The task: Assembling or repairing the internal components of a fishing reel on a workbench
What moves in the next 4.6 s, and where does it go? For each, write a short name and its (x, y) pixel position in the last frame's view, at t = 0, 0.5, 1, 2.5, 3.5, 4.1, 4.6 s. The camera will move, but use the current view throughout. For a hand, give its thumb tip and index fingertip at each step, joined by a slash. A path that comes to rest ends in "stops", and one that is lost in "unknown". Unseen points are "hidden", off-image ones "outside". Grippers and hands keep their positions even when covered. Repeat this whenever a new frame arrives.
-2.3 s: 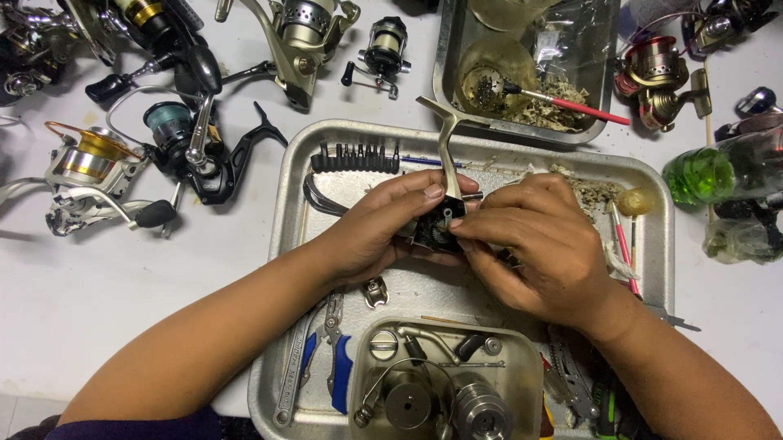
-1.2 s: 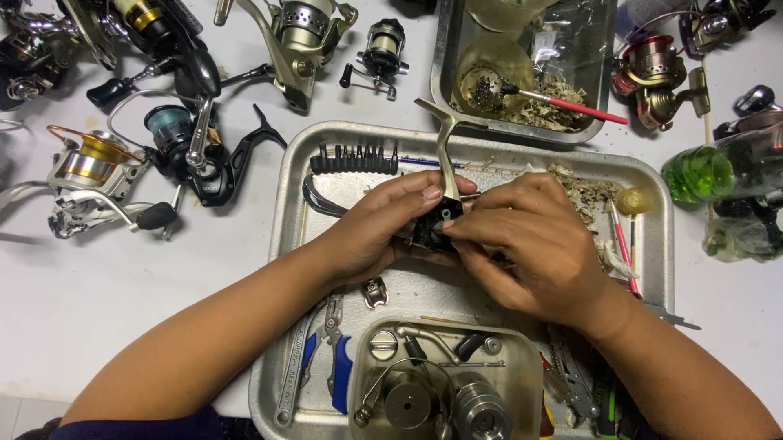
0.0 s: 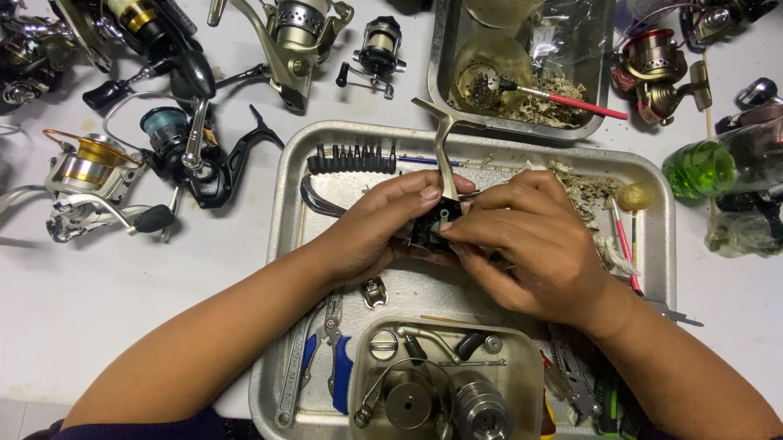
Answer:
left hand: (440, 196)/(469, 189) (440, 194)/(469, 189) (438, 194)/(470, 188) (435, 192)/(467, 186) (432, 177)/(467, 172) (438, 175)/(474, 173) (444, 198)/(477, 190)
right hand: (453, 240)/(447, 231) (457, 233)/(453, 223) (487, 231)/(481, 215) (478, 227)/(472, 217) (504, 214)/(501, 194) (500, 224)/(498, 198) (481, 224)/(477, 203)

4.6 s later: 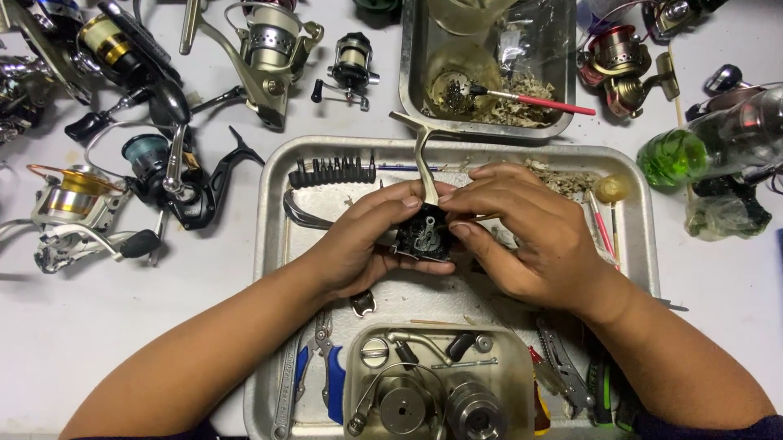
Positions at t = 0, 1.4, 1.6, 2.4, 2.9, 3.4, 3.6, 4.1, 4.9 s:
right hand: (454, 226)/(448, 206) (450, 234)/(447, 221) (458, 231)/(455, 224) (431, 250)/(430, 241) (429, 252)/(426, 248) (431, 241)/(431, 233) (430, 247)/(427, 243) (431, 247)/(430, 240) (432, 239)/(432, 232)

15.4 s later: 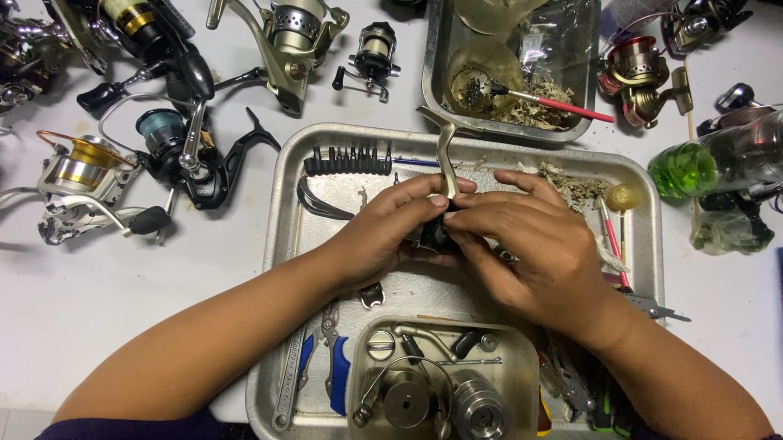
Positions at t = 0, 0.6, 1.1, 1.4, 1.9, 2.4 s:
right hand: (454, 232)/(455, 227) (455, 233)/(455, 225) (470, 243)/(469, 229) (491, 224)/(490, 214) (472, 233)/(472, 223) (472, 233)/(475, 220)

